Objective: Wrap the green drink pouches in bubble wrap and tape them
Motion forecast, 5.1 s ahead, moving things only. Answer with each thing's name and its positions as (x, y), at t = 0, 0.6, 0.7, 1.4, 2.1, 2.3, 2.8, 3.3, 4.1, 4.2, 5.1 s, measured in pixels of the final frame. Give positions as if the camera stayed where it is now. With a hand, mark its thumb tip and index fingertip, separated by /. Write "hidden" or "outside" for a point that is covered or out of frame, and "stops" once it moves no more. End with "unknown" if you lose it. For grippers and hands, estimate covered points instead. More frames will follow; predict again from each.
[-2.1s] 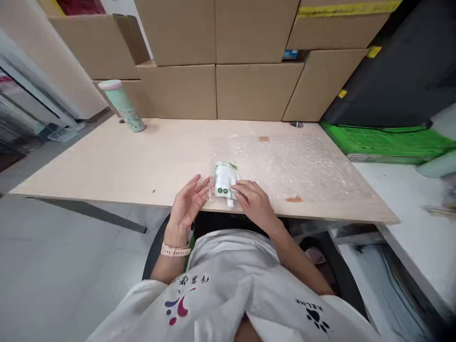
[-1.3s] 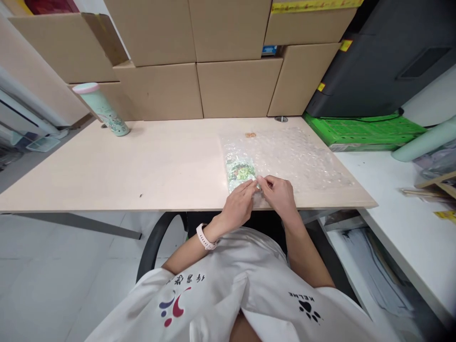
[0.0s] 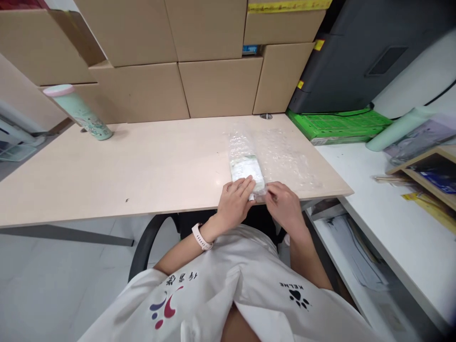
green and white drink pouch: (247, 175) (246, 177) (247, 180) (265, 177) (266, 201) (265, 207) (264, 210) (246, 171) (234, 171) (232, 171) (220, 168)
clear bubble wrap sheet: (269, 161) (266, 161) (266, 163) (260, 165) (260, 184) (260, 186) (266, 201) (249, 173) (234, 176) (235, 176) (231, 163)
left hand: (254, 200)/(258, 182) (232, 185)/(227, 168) (234, 185)/(230, 166) (267, 204)/(279, 184) (270, 228)/(279, 215) (244, 229)/(278, 219) (251, 192)/(257, 162) (246, 182)/(231, 159) (224, 176)/(224, 161) (215, 175)/(215, 164) (223, 176)/(194, 157)
right hand: (268, 191)/(262, 196) (240, 206)/(246, 179) (245, 197)/(250, 178) (274, 186)/(274, 202) (283, 209)/(269, 208) (270, 213)/(268, 210) (276, 223)/(269, 208) (253, 181)/(252, 172) (251, 182)/(248, 164) (263, 179)/(260, 162) (226, 159)/(220, 151)

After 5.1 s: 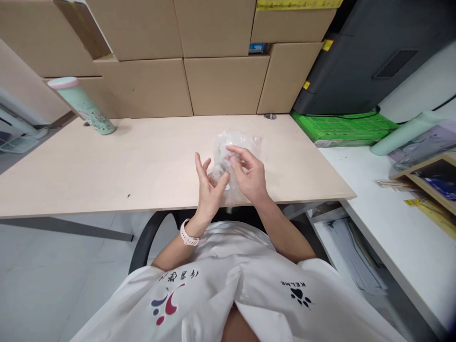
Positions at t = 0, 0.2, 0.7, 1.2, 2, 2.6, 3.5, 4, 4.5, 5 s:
green and white drink pouch: (224, 166) (217, 173) (227, 158) (210, 175) (230, 176) (228, 175) (202, 176) (203, 176) (223, 169) (235, 174)
clear bubble wrap sheet: (235, 161) (227, 155) (233, 120) (261, 151) (258, 165) (258, 165) (258, 165) (259, 165) (273, 165) (279, 165)
left hand: (226, 174)/(197, 154) (213, 177)/(191, 158) (254, 176)/(251, 169) (207, 181)/(207, 177) (197, 186)/(197, 174) (226, 200)/(224, 178) (195, 186)/(196, 175) (194, 177)/(184, 164) (230, 188)/(227, 174) (247, 193)/(248, 188)
right hand: (230, 157)/(224, 149) (239, 151)/(228, 155) (263, 117)/(251, 123) (316, 167)/(315, 159) (312, 178)/(318, 165) (243, 169)/(244, 161) (202, 204)/(198, 184) (201, 203)/(198, 183) (227, 188)/(224, 175) (259, 185)/(256, 186)

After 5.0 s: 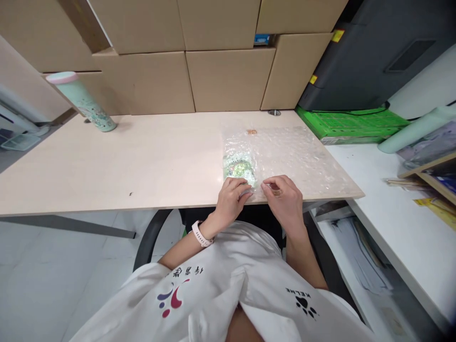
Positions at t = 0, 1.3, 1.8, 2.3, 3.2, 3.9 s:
green and white drink pouch: (239, 172) (260, 171) (259, 173) (251, 175) (293, 174) (284, 181)
clear bubble wrap sheet: (285, 162) (283, 159) (280, 159) (272, 163) (281, 159) (278, 165)
left hand: (252, 192)/(252, 187) (267, 198)/(274, 178) (263, 189)/(257, 168) (249, 191)/(237, 168) (277, 205)/(310, 192) (267, 196)/(288, 182)
right hand: (264, 184)/(261, 184) (273, 184)/(269, 191) (272, 187)/(266, 180) (253, 206)/(251, 184) (296, 189)/(292, 197) (303, 203)/(285, 217)

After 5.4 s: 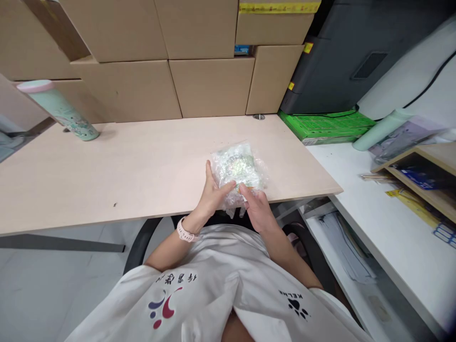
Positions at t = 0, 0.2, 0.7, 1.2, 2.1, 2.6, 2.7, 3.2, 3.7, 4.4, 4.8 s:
green and white drink pouch: (238, 171) (239, 174) (237, 173) (239, 173) (236, 185) (217, 170) (210, 175) (216, 175) (214, 174) (222, 173) (202, 179)
clear bubble wrap sheet: (239, 174) (240, 178) (238, 175) (239, 175) (254, 173) (249, 160) (245, 163) (238, 163) (240, 166) (248, 165) (243, 165)
left hand: (238, 181)/(211, 160) (233, 182)/(213, 157) (238, 192)/(234, 165) (243, 197)/(236, 164) (246, 212)/(246, 187) (218, 176)/(189, 159) (199, 181)/(165, 163) (176, 185)/(170, 162) (208, 177)/(200, 160) (220, 210)/(215, 180) (203, 190)/(182, 163)
right hand: (242, 182)/(236, 187) (253, 190)/(255, 200) (231, 188)/(235, 161) (246, 182)/(255, 157) (260, 180)/(254, 172) (217, 165)/(210, 153) (208, 171)/(198, 158) (237, 185)/(232, 177) (237, 185)/(228, 179) (229, 176)/(227, 170) (209, 177)/(211, 159)

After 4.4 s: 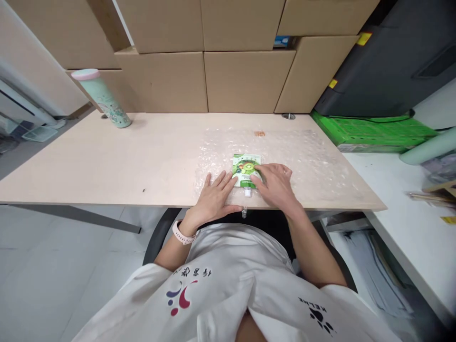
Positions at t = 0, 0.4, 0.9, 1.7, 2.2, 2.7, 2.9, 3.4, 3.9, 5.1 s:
green and white drink pouch: (247, 172) (226, 176) (218, 181) (213, 176) (213, 175) (215, 173) (226, 166) (247, 170) stops
clear bubble wrap sheet: (279, 167) (276, 167) (276, 167) (275, 167) (271, 162) (273, 161) (280, 160) (288, 157) stops
left hand: (242, 210)/(239, 178) (230, 187)/(210, 158) (216, 201)/(210, 173) (190, 174)/(185, 163) (194, 178)/(190, 165) (200, 174)/(193, 164) (213, 172)/(208, 158) (256, 194)/(261, 178) (257, 194)/(265, 189) (251, 189)/(254, 177)
right hand: (255, 176)/(252, 170) (235, 175)/(238, 156) (227, 183)/(222, 172) (213, 195)/(216, 177) (222, 191)/(212, 182) (224, 194)/(218, 183) (236, 187)/(226, 176) (264, 185)/(262, 190) (258, 168)/(259, 160) (260, 170)/(255, 164)

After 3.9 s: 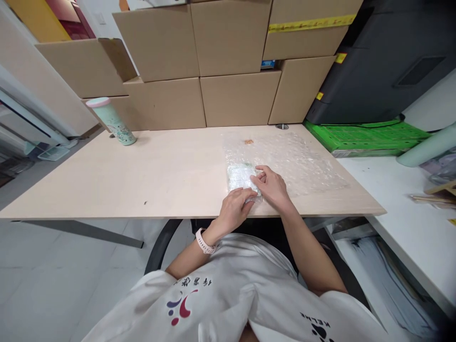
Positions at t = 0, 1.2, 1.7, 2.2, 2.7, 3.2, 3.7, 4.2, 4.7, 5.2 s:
green and white drink pouch: (243, 179) (244, 180) (246, 182) (255, 178) (253, 186) (255, 181) (286, 178) (288, 180) (287, 178) (279, 195)
clear bubble wrap sheet: (281, 164) (282, 166) (268, 165) (265, 167) (269, 173) (274, 171) (284, 166) (281, 166) (281, 165) (278, 180)
left hand: (253, 201)/(260, 196) (246, 197)/(248, 185) (246, 200)/(237, 178) (265, 202)/(267, 185) (253, 208)/(260, 193) (245, 189)/(240, 174) (295, 203)/(301, 185) (306, 201)/(306, 187) (303, 198)/(304, 187) (281, 221)/(294, 208)
right hand: (253, 176)/(254, 169) (256, 178)/(251, 172) (246, 186)/(245, 191) (271, 179)/(270, 181) (273, 195)/(269, 184) (249, 214)/(258, 191) (288, 211)/(287, 215) (322, 199)/(315, 194) (312, 194)/(304, 187) (303, 217)/(301, 221)

